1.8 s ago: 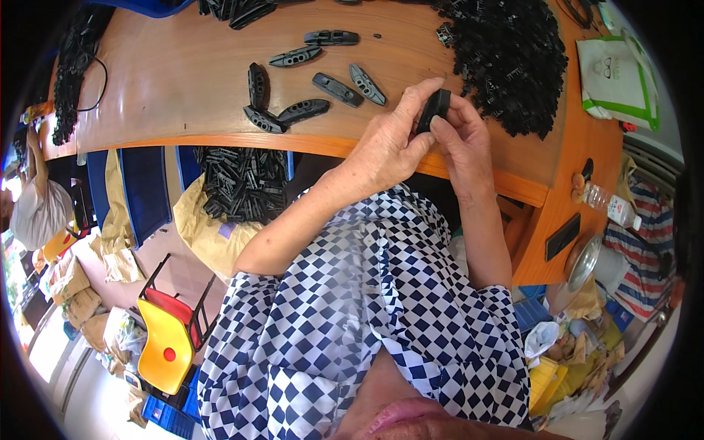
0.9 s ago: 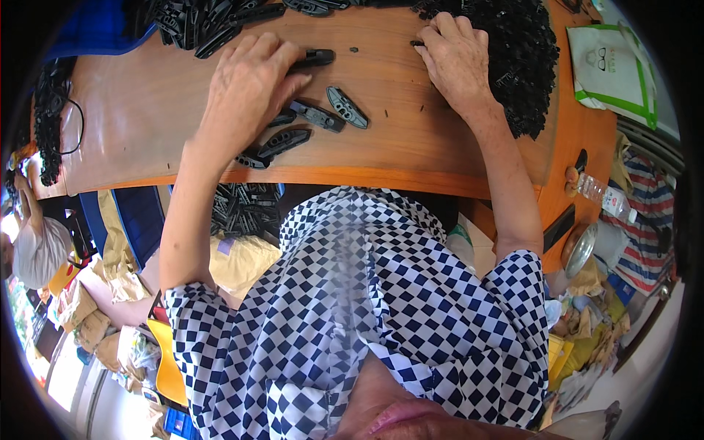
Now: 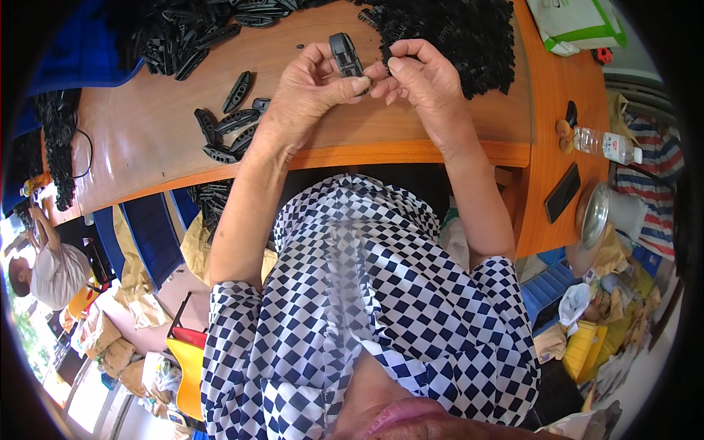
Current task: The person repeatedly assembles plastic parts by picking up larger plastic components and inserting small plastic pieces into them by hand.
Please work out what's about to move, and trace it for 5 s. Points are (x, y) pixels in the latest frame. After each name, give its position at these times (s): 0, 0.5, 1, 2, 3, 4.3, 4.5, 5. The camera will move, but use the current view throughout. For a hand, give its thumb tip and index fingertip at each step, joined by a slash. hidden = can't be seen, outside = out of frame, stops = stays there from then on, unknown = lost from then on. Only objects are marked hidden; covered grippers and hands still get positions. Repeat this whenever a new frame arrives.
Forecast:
black oblong plastic shell: (347, 58) (360, 70) (353, 94) (227, 69) hidden hidden hidden hidden
small black plastic insert: (387, 64) (371, 77) hidden hidden hidden hidden hidden hidden
small black plastic insert: hidden hidden hidden hidden hidden (322, 55) (332, 62) (336, 80)
left hand: (363, 80)/(354, 57) (367, 98)/(354, 55) (364, 108)/(361, 71) (258, 83)/(250, 52) (181, 209)/(162, 197) (198, 83)/(194, 72) (197, 74)/(190, 66) (264, 96)/(277, 83)
right hand: (391, 63)/(386, 54) (383, 76)/(385, 71) (370, 92)/(367, 85) (324, 137)/(323, 61) (230, 222)/(199, 212) (344, 59)/(335, 52) (348, 69)/(343, 59) (350, 92)/(348, 90)

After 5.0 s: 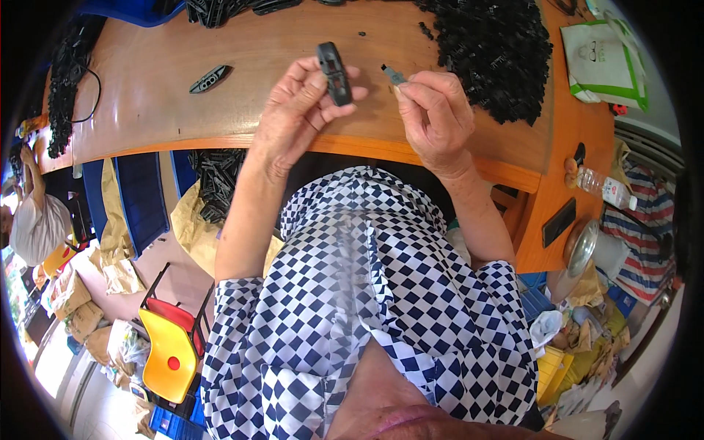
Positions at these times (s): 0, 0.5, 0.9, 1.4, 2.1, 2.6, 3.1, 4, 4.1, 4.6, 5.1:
black oblong plastic shell: (334, 74) (368, 90) (375, 119) (382, 140) (372, 98) (312, 65) (325, 77) (347, 100) (350, 104) (349, 106) (341, 113)
black oblong plastic shell: hidden hidden hidden hidden hidden (278, 0) (283, 7) (372, 84) (377, 88) (374, 88) (368, 101)
small black plastic insert: (393, 75) (384, 88) (380, 112) hidden hidden hidden hidden hidden hidden hidden hidden
small black plastic insert: hidden hidden hidden hidden hidden hidden (422, 34) (401, 79) (395, 83) (382, 88) hidden
left hand: (317, 71)/(331, 62) (350, 87)/(365, 76) (360, 105)/(383, 102) (368, 120)/(394, 122) (375, 119)/(360, 72) (333, 67)/(323, 54) (270, 14)/(274, 1) (363, 85)/(369, 62) (366, 88)/(370, 64) (362, 88)/(365, 69) (363, 97)/(367, 86)
right hand: (400, 89)/(405, 87) (389, 99)/(395, 97) (401, 105)/(391, 99) (395, 125)/(389, 119) (369, 106)/(363, 86) (411, 71)/(419, 53) (424, 41)/(426, 35) (408, 84)/(403, 78) (402, 86)/(395, 82) (393, 87)/(386, 85) (385, 104)/(388, 99)

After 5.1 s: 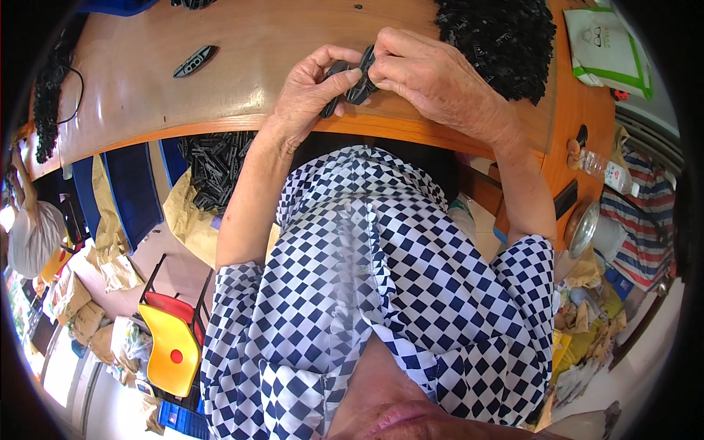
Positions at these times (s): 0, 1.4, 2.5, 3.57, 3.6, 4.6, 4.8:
black oblong plastic shell: (333, 89) (333, 80) (349, 102) hidden hidden hidden hidden
black oblong plastic shell: (363, 75) (365, 54) (386, 97) hidden hidden hidden hidden
black oblong plastic shell: hidden hidden hidden hidden hidden (257, 22) (311, 55)
left hand: (357, 72)/(361, 60) (363, 85)/(350, 36) (378, 108)/(377, 63) (172, 167)/(157, 154) (169, 160)/(155, 147) (265, 29)/(252, 20) (320, 53)/(318, 47)
right hand: (382, 79)/(385, 73) (361, 66)/(356, 50) (383, 103)/(374, 55) (450, 45)/(458, 34) (450, 45)/(457, 34) (452, 50)/(455, 39) (445, 50)/(449, 43)

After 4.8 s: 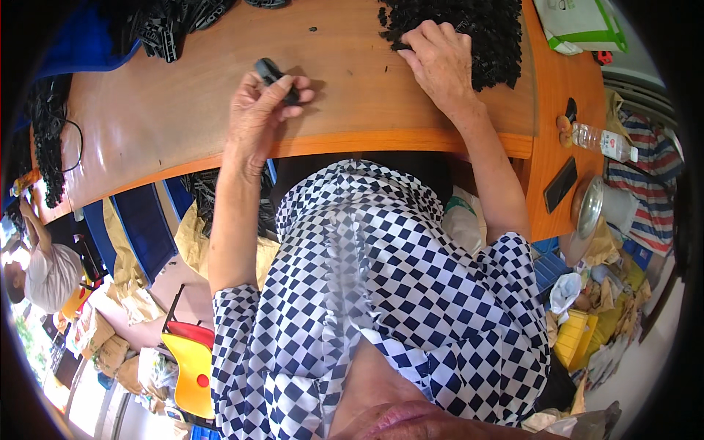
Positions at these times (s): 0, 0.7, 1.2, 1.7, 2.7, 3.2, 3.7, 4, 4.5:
black oblong plastic shell: (277, 82) (308, 96) (319, 95) (324, 96) (327, 93) stops
small black plastic insert: hidden (378, 65) (351, 74) (337, 96) (334, 92) (333, 90) hidden hidden hidden
left hand: (284, 78)/(283, 73) (298, 100)/(311, 84) (307, 95)/(323, 80) (312, 98)/(327, 81) (339, 112)/(335, 84) (334, 111)/(319, 75) (336, 114)/(318, 74) stops
right hand: (409, 49)/(410, 42) (384, 70)/(382, 59) (358, 82)/(354, 76) (349, 90)/(347, 88) (334, 98)/(335, 90) (337, 93)/(334, 93) (334, 99)/(333, 100) stops

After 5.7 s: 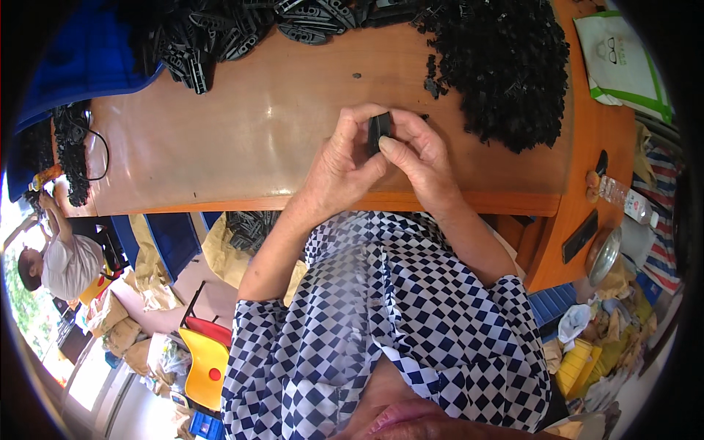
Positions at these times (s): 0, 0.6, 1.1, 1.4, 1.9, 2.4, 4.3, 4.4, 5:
black oblong plastic shell: (380, 133) (360, 149) (347, 160) (352, 160) (352, 157) (352, 154) hidden hidden (274, 114)
black oblong plastic shell: hidden hidden (372, 125) (377, 135) (375, 132) (375, 129) (310, 132) stops
black oblong plastic shell: hidden hidden hidden hidden hidden hidden (315, 34) (314, 30) (382, 82)
small black plastic insert: (424, 117) (410, 102) (413, 112) (402, 117) hidden hidden hidden hidden hidden
small black plastic insert: hidden hidden hidden hidden hidden hidden (430, 73) (430, 71) (420, 88)
left hand: (387, 151)/(379, 107) (291, 47)/(290, 34) (364, 108)/(367, 101) (376, 120)/(375, 106) (373, 120)/(372, 104) (377, 128)/(370, 104) (304, 35)/(305, 26) (303, 35)/(303, 27) (366, 77)/(392, 74)
right hand: (384, 138)/(378, 115) (416, 110)/(416, 102) (429, 117)/(418, 105) (405, 122)/(402, 112) (389, 123)/(385, 118) (388, 122)/(385, 119) (433, 83)/(439, 79) (433, 81)/(439, 78) (426, 91)/(423, 86)

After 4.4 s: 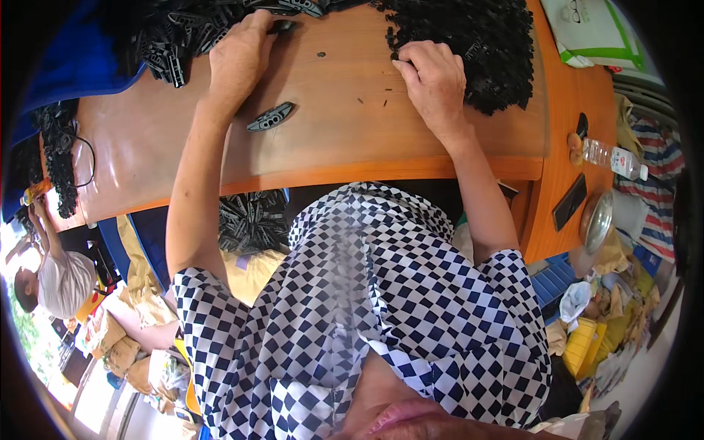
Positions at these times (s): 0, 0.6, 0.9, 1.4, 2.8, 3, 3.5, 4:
black oblong plastic shell: (278, 26) (345, 67) (357, 78) (356, 80) (363, 89) (300, 68) (299, 101) hidden
small black plastic insert: (396, 55) (383, 68) hidden hidden hidden hidden hidden hidden
small black plastic insert: hidden hidden hidden hidden hidden hidden (375, 67) (334, 94)
left hand: (268, 33)/(268, 25) (327, 64)/(354, 58) (345, 71)/(364, 61) (347, 78)/(360, 63) (370, 115)/(358, 70) (311, 92)/(289, 50) (297, 119)/(290, 86) (223, 225)/(212, 217)
right hand: (400, 64)/(405, 60) (388, 70)/(386, 66) (370, 80)/(366, 78) (364, 82)/(367, 80) (363, 96)/(361, 80) (398, 84)/(405, 63) (379, 72)/(380, 66) (334, 98)/(336, 92)

